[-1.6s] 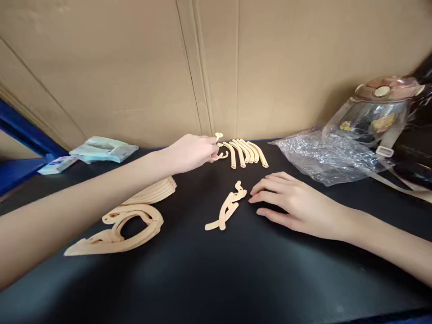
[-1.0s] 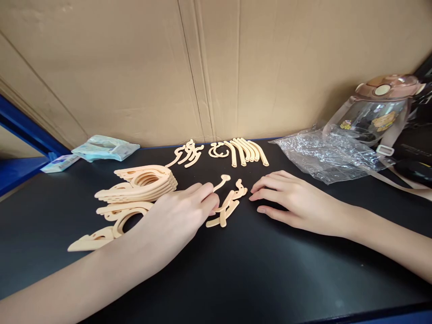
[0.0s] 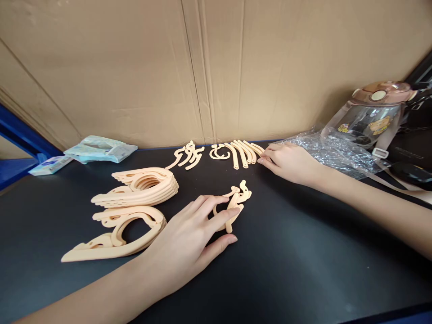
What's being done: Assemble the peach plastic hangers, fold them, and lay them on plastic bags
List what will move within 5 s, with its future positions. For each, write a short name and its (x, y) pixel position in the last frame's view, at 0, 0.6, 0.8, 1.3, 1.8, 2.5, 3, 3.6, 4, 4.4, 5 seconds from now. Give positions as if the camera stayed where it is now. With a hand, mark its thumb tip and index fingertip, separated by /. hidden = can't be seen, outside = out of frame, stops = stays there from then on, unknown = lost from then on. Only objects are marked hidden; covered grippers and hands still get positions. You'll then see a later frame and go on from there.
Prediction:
peach plastic hanger hook: (220, 199) (224, 200) (225, 201) (227, 206) (229, 208) (231, 216) (231, 216) (231, 216) (231, 216) (230, 218) (230, 208)
peach plastic hanger arm: (254, 149) (255, 151) (256, 151) (258, 146) (242, 180) (242, 188) (241, 187) (242, 187) (244, 188) (240, 188) (240, 188)
peach plastic hanger arm: (259, 148) (260, 147) (258, 146) (261, 143) (240, 174) (242, 181) stops
peach plastic hanger clip: (233, 203) (235, 209) (236, 211) (243, 220) (248, 227) (249, 240) stops
peach plastic hanger clip: (236, 212) (238, 215) (239, 217) (255, 217) (259, 224) (241, 241) stops
left hand: (231, 234)/(240, 218) (234, 239)/(234, 223) (236, 241)/(234, 228) (240, 252)/(243, 239) (244, 262)/(257, 246) (228, 222)/(230, 203) (228, 221)/(227, 202) (227, 220)/(226, 201) (226, 220)/(226, 200) (234, 242)/(241, 219) (228, 229)/(236, 230)
right hand: (260, 159)/(266, 164) (266, 156)/(272, 162) (261, 159)/(268, 157) (267, 150)/(267, 143) (257, 182)/(249, 176) (254, 187)/(249, 177) (258, 185)/(252, 180) (256, 185)/(251, 179) (257, 183)/(250, 179) (258, 187)/(253, 186) (251, 213)/(249, 212)

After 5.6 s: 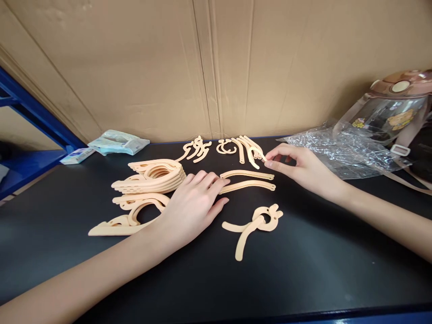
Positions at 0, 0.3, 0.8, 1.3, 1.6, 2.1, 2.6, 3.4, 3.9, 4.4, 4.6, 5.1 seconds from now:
peach plastic hanger hook: (255, 152) (256, 156) (258, 148) (257, 144) (254, 145) (257, 142) (263, 134) (258, 148) (251, 160) (248, 167) stops
peach plastic hanger arm: (246, 184) (243, 185) (238, 192) (238, 196) (236, 205) (236, 204) (234, 207) (237, 208) (241, 210) stops
left hand: (225, 195)/(226, 185) (219, 192)/(225, 189) (218, 190)/(220, 197) (227, 197)/(218, 206) (234, 208)/(213, 216) (230, 208)/(213, 218) (231, 211)/(210, 228) (230, 215)/(238, 209) (237, 215)/(241, 210) (240, 215)/(243, 210) (237, 214)/(242, 209) (241, 217)/(243, 209)
right hand: (264, 162)/(265, 164) (261, 166)/(263, 170) (255, 170)/(267, 175) (258, 169)/(264, 174) (254, 171)/(259, 176) (255, 167)/(261, 172) (260, 160)/(266, 166) (253, 175)/(259, 182) (252, 178)/(248, 175) (252, 184)/(243, 177) (254, 180)/(243, 173) (249, 184)/(242, 178)

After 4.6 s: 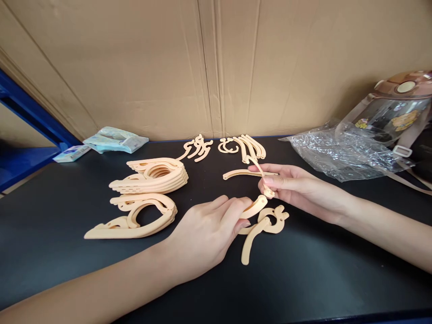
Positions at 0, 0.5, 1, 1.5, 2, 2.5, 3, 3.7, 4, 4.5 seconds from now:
peach plastic hanger hook: (257, 166) (255, 166) (254, 167) (258, 164) (251, 172) (252, 166) (255, 161) (253, 151) (213, 150) (208, 156)
peach plastic hanger arm: (250, 212) (251, 213) (251, 213) (246, 209) (248, 211) (247, 211) (250, 209) (241, 203) (222, 206) (205, 222)
left hand: (245, 216)/(249, 210) (249, 219)/(250, 210) (250, 220)/(249, 212) (246, 214)/(246, 207) (248, 219)/(248, 210) (247, 217)/(246, 211) (238, 219)/(251, 199) (234, 211)/(242, 197) (230, 207)/(233, 178) (229, 184)/(230, 190)
right hand: (262, 180)/(250, 173) (257, 184)/(248, 177) (257, 179)/(250, 164) (261, 174)/(251, 161) (255, 184)/(241, 170) (255, 183)/(246, 168) (256, 181)/(252, 167) (256, 179)/(257, 175) (260, 177)/(254, 168) (267, 166)/(266, 176)

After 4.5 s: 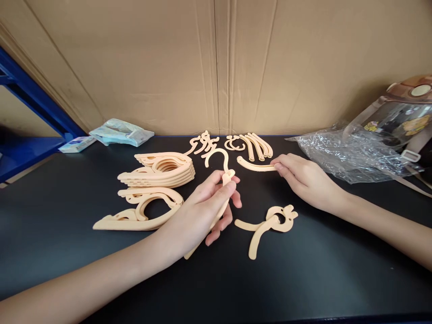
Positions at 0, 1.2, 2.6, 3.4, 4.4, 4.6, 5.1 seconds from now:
peach plastic hanger hook: (220, 151) (238, 167) (234, 165) (245, 176) (269, 172) (266, 178) (267, 179)
peach plastic hanger arm: (216, 217) (214, 238) (219, 233) (217, 263) (276, 198) stops
peach plastic hanger arm: (259, 167) (272, 194) (272, 197) (261, 168) (269, 165) (266, 171) (266, 173)
peach plastic hanger clip: (264, 227) (264, 227) (264, 227) (264, 227) (266, 218) (265, 213) (263, 214)
left hand: (241, 180)/(240, 186) (249, 192)/(261, 196) (253, 197)/(252, 223) (273, 220)/(273, 242) (255, 224)/(262, 222) (258, 227)/(261, 217) (246, 223)/(254, 220)
right hand: (277, 164)/(274, 174) (266, 199)/(290, 194) (263, 199)/(298, 199) (265, 208)/(256, 186) (275, 166)/(267, 165) (272, 171)/(269, 171) (275, 172)/(268, 171)

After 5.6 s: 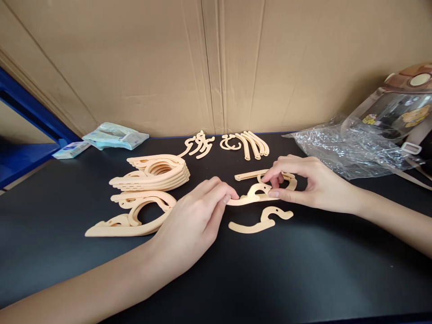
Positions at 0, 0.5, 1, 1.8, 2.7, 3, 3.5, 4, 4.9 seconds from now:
peach plastic hanger hook: (261, 178) (261, 178) (263, 183) (255, 184) (255, 185) (255, 184) (255, 186) (255, 187) (256, 182)
peach plastic hanger arm: (271, 196) (271, 196) (260, 198) (259, 210) (257, 210) (258, 210) (258, 212) (259, 213) (258, 209)
peach plastic hanger arm: (260, 173) (260, 173) (257, 174) (253, 177) (253, 178) (253, 177) (252, 179) (253, 180) (252, 172)
peach plastic hanger clip: (250, 197) (250, 209) (239, 207) (237, 212) (235, 210) (236, 209) (239, 211) (242, 216) (239, 184)
left hand: (224, 197)/(236, 205) (251, 217)/(247, 210) (235, 211)/(234, 226) (242, 215)/(229, 227) (239, 214)/(227, 227) (240, 214)/(226, 227) (238, 219)/(228, 227) (242, 220)/(230, 228) (214, 209)/(239, 205)
right hand: (267, 195)/(265, 188) (261, 206)/(264, 211) (264, 199)/(256, 189) (266, 218)/(256, 212) (264, 216)/(255, 211) (265, 218)/(254, 210) (265, 218)/(255, 212) (265, 220)/(256, 214) (259, 221)/(244, 184)

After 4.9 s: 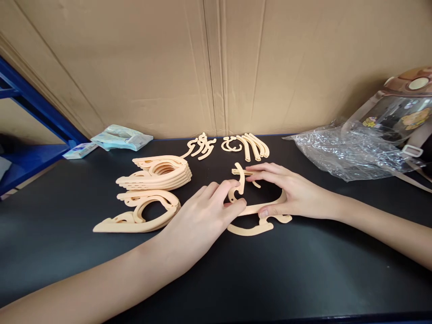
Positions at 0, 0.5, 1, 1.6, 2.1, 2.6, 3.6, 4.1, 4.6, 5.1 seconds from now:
peach plastic hanger hook: (255, 183) (249, 182) (243, 186) hidden hidden hidden hidden hidden hidden hidden
peach plastic hanger arm: (257, 209) (255, 207) (250, 204) (228, 182) (228, 175) (223, 180) (219, 183) stops
peach plastic hanger arm: (251, 173) (254, 177) (253, 182) (241, 207) (244, 205) (243, 210) (246, 207) stops
peach plastic hanger clip: (239, 184) (249, 199) (234, 188) (233, 185) (232, 184) (230, 182) (230, 181) (228, 179) (230, 179) (232, 181)
peach plastic hanger clip: (261, 229) (261, 229) (261, 229) (260, 236) (266, 226) (298, 211) (276, 198) (274, 194) (273, 197) (270, 201)
left hand: (215, 208)/(239, 204) (237, 214)/(248, 205) (218, 189)/(231, 183) (224, 199)/(235, 198) (241, 210)/(245, 192) (239, 220)/(239, 217) (244, 210)/(241, 219) (242, 207)/(238, 220) stops
right hand: (258, 220)/(243, 184) (262, 223)/(243, 169) (264, 171)/(259, 177) (256, 206)/(245, 200) (279, 221)/(280, 224) (289, 194)/(290, 201) (270, 201)/(283, 214) (257, 207)/(283, 208) (258, 206)/(282, 211) (261, 206)/(282, 212)

